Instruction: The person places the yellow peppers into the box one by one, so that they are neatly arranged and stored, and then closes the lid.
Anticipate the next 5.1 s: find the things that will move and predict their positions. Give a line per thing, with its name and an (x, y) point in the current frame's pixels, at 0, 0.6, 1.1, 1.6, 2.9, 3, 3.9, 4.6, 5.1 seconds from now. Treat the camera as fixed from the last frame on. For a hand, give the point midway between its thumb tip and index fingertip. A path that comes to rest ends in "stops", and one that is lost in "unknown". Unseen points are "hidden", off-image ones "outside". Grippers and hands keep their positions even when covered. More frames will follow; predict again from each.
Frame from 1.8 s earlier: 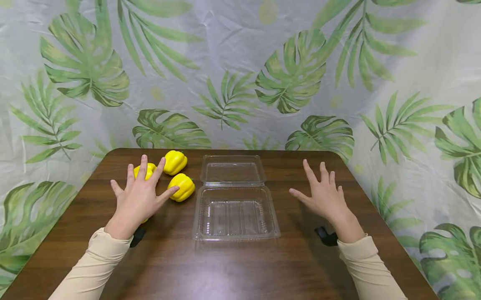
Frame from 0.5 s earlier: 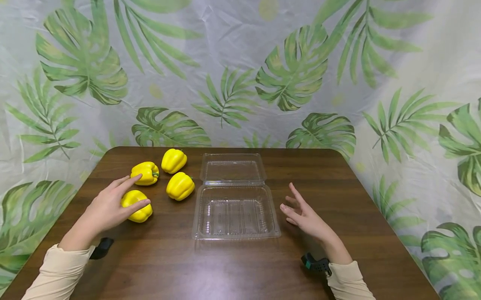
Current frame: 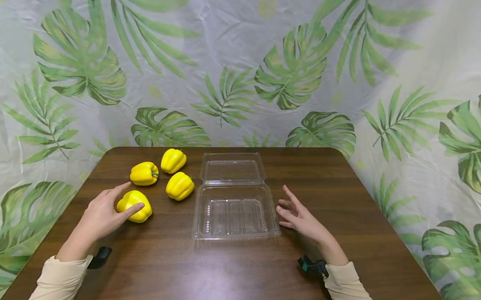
right hand: (284, 196) (279, 198) (276, 200) stops

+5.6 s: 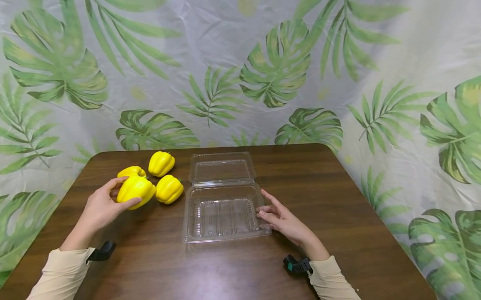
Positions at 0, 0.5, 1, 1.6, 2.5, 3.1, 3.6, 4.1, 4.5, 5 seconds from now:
yellow bell pepper: (136, 193) (155, 183) (185, 181) (217, 187) (242, 200) stops
left hand: (140, 187) (161, 179) (191, 178) (223, 184) (248, 197) (247, 198) (245, 199) (245, 199) (244, 199) (240, 195)

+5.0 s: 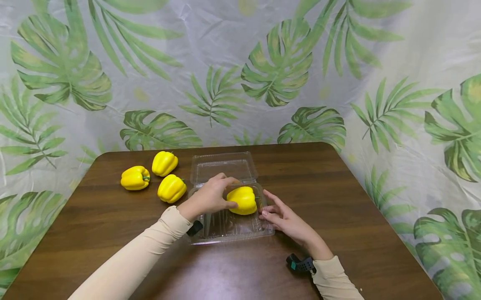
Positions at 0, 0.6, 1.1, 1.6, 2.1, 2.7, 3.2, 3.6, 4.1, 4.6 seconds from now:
yellow bell pepper: (172, 188) (172, 188) (172, 188) (172, 188) (172, 188) (173, 189) (172, 189) (172, 189) (171, 187) (175, 178)
left hand: (242, 194) (222, 178) (198, 171) (179, 175) (176, 178) (177, 180) (178, 182) (178, 182) (177, 182) (180, 173)

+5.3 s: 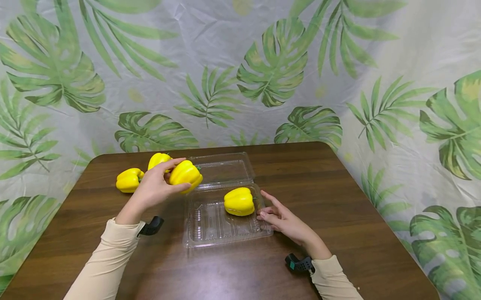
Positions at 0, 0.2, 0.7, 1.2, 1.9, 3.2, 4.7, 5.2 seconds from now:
yellow bell pepper: (185, 177) (190, 178) (200, 186) (205, 192) (209, 202) stops
left hand: (192, 172) (196, 174) (207, 181) (213, 187) (218, 197) (217, 202) (195, 164) (179, 150)

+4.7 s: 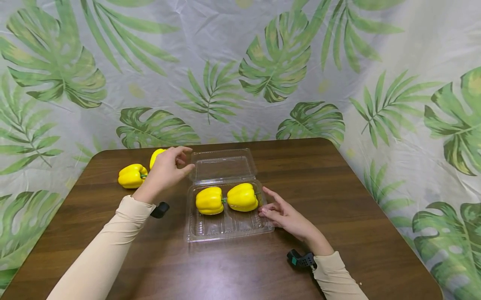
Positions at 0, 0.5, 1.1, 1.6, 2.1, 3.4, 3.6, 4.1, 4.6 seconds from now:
left hand: (197, 160) (180, 146) (170, 146) (160, 153) (154, 162) (146, 173) (145, 173) (141, 174) unknown

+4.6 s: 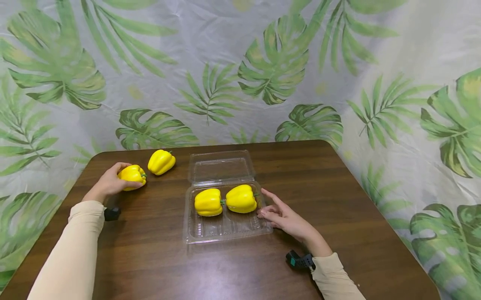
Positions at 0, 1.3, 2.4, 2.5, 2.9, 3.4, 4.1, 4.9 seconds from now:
yellow bell pepper: hidden (140, 179) (176, 173) (181, 174) (203, 186) (223, 201) (239, 212) (243, 217)

